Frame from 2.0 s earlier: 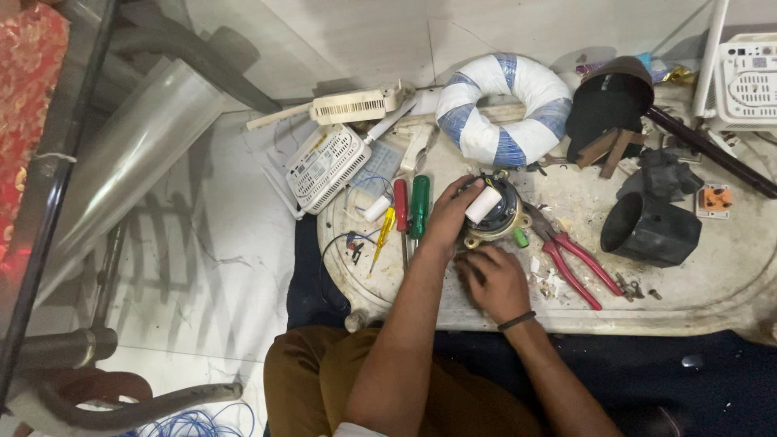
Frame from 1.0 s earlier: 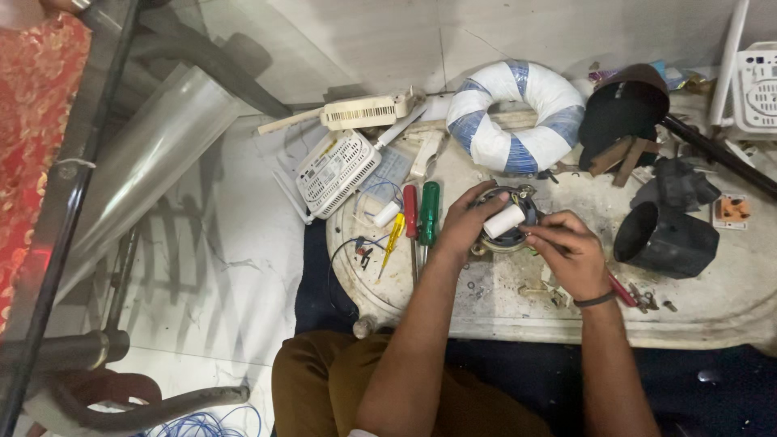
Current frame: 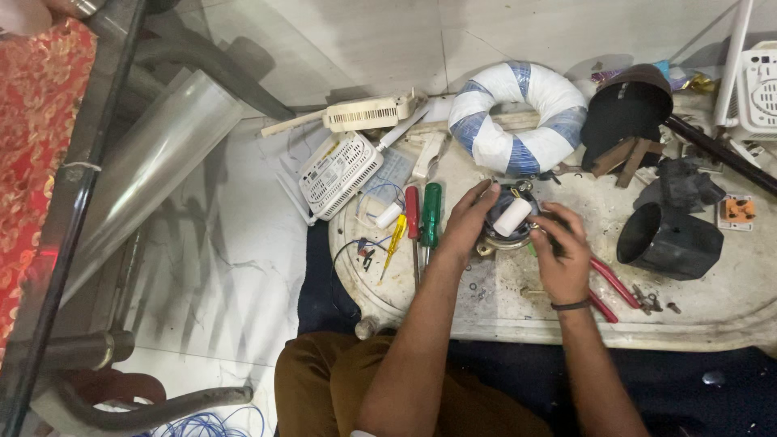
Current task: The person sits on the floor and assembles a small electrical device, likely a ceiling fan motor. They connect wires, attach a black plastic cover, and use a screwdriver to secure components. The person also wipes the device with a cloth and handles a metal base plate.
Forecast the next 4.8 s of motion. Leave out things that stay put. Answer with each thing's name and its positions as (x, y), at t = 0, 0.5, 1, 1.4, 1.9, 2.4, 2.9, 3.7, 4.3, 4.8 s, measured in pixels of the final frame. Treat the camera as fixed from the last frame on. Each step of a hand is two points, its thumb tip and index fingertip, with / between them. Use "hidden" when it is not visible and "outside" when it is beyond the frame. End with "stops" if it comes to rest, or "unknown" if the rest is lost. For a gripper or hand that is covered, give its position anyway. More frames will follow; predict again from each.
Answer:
left hand: (494, 188)/(491, 183) (503, 204)/(488, 185) (493, 197)/(479, 197) (490, 194)/(480, 197) (492, 195)/(481, 197) (501, 197)/(499, 191) (504, 199)/(510, 191) (503, 203)/(516, 187) (520, 204)/(516, 184) (520, 205)/(516, 188)
right hand: (528, 230)/(531, 214) (497, 250)/(533, 212) (496, 250)/(530, 212) (496, 250)/(528, 211) (499, 251)/(530, 212) (495, 257)/(517, 220) (500, 256)/(526, 221) (500, 254)/(528, 220) (502, 253)/(528, 219) (509, 244)/(541, 208)

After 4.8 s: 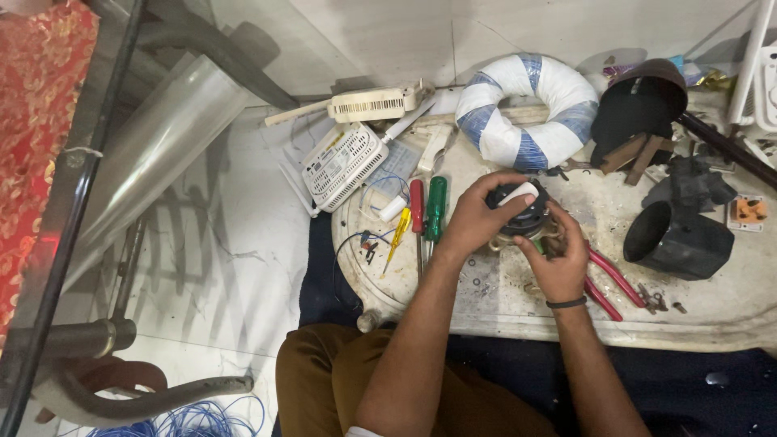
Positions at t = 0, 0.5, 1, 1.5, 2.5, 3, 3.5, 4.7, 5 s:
round motor with white capacitor: (520, 212) (518, 214) (514, 215) (531, 218) (525, 216) (503, 221) (505, 232) hidden hidden
black plastic vented cover: (679, 242) (679, 242) (675, 242) (638, 220) (597, 199) (536, 197) (530, 203) (525, 210) (526, 214)
left hand: (530, 200)/(526, 182) (526, 199)/(521, 190) (525, 198)/(516, 185) (544, 212)/(536, 189) (511, 195)/(523, 186) (488, 193)/(497, 169) (473, 178)/(496, 158) (477, 175)/(504, 177) (472, 173)/(502, 176)
right hand: (516, 239)/(550, 204) (519, 240)/(552, 206) (620, 234)/(653, 220) (601, 228)/(666, 209) (544, 225)/(647, 195) (515, 226)/(561, 194) (506, 237)/(569, 190) (498, 242)/(561, 178) (496, 249)/(569, 186)

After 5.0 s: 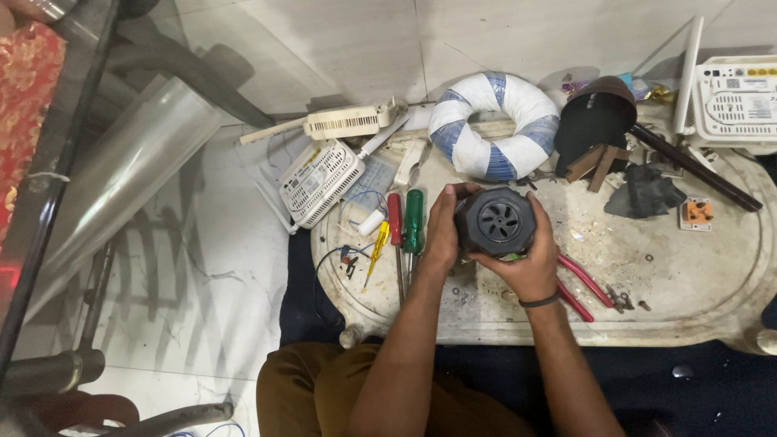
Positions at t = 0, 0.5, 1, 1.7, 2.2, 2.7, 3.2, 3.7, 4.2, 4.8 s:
black plastic vented cover: (497, 222) (492, 223) (493, 216) (495, 214) (493, 221) (495, 225) (497, 227) (496, 229) (493, 242) (491, 228)
left hand: (446, 186)/(474, 189) (448, 186)/(474, 190) (457, 191)/(476, 187) (454, 188)/(475, 188) (477, 200)/(478, 196) (482, 205)/(484, 197) (488, 213)/(478, 202) (486, 209)/(475, 198) (488, 214)/(476, 208) (480, 194)/(474, 202)
right hand: (471, 257)/(534, 196) (467, 256)/(534, 203) (470, 250)/(530, 189) (472, 247)/(525, 183) (470, 252)/(514, 189) (471, 256)/(524, 199) (470, 263)/(529, 205) (475, 272)/(532, 216) (475, 275)/(528, 222) (479, 271)/(528, 222)

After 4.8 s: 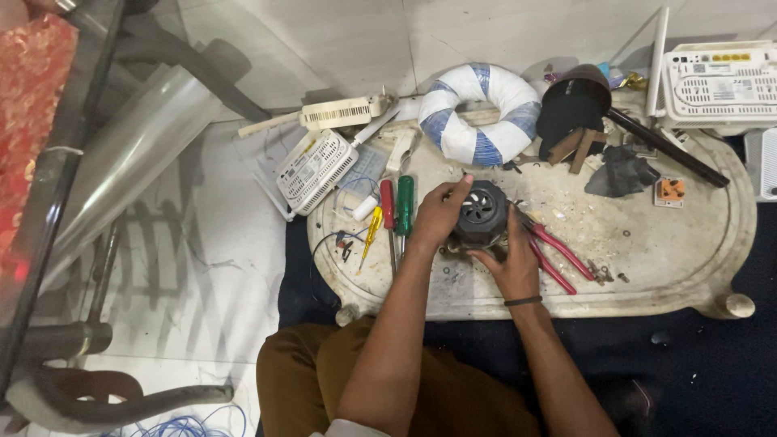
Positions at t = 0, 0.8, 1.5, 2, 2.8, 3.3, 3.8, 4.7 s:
round motor with white capacitor: (474, 242) (476, 244) (481, 246) (474, 239) (511, 239) (505, 226) (495, 225) (476, 225)
black plastic vented cover: (480, 212) (484, 209) (485, 212) (466, 205) (485, 210) (477, 203) (464, 209) hidden
left hand: (468, 179)/(464, 189) (470, 185)/(469, 194) (478, 191)/(467, 197) (449, 181)/(460, 184) (462, 178)/(482, 200) (457, 173)/(473, 194) (481, 199)/(463, 203) (454, 190)/(447, 216)
right hand: (470, 254)/(514, 205) (479, 254)/(515, 207) (474, 255)/(516, 207) (477, 254)/(516, 201) (489, 258)/(543, 211) (495, 246)/(538, 200) (489, 242)/(524, 205) (493, 236)/(509, 208)

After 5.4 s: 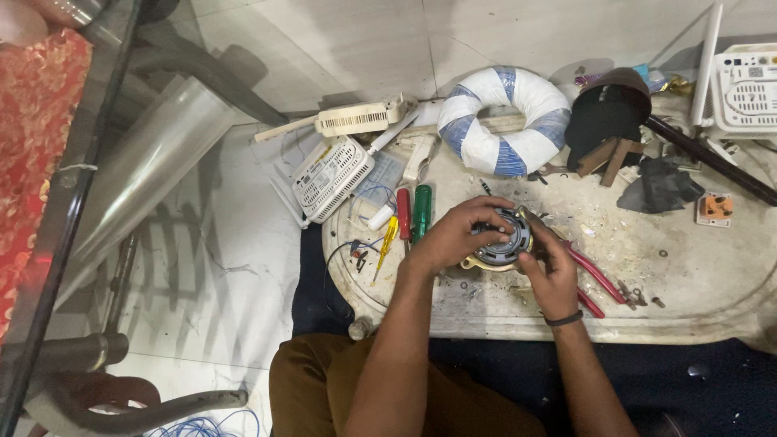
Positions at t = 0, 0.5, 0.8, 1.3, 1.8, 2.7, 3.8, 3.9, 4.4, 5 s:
left hand: (505, 242)/(510, 232) (506, 244)/(503, 232) (499, 247)/(509, 228) (503, 237)/(506, 227) (513, 228)/(494, 223) (518, 240)/(487, 227) (518, 244)/(488, 237) (520, 255)/(489, 223) (517, 243)/(484, 234) (512, 244)/(488, 232)
right hand: (519, 254)/(532, 224) (516, 255)/(529, 224) (517, 255)/(531, 225) (501, 265)/(527, 217) stops

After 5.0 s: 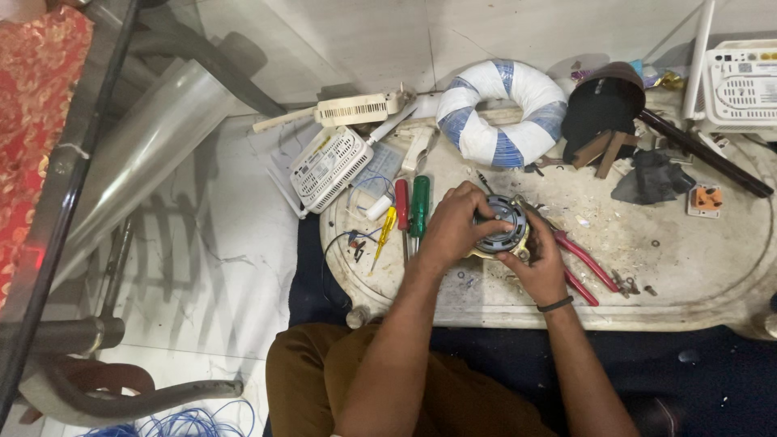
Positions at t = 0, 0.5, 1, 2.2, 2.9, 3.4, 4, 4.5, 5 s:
left hand: (507, 232)/(485, 220) (501, 230)/(512, 211) (507, 238)/(500, 204) (503, 236)/(508, 208) (503, 232)/(504, 219) (504, 237)/(498, 219) stops

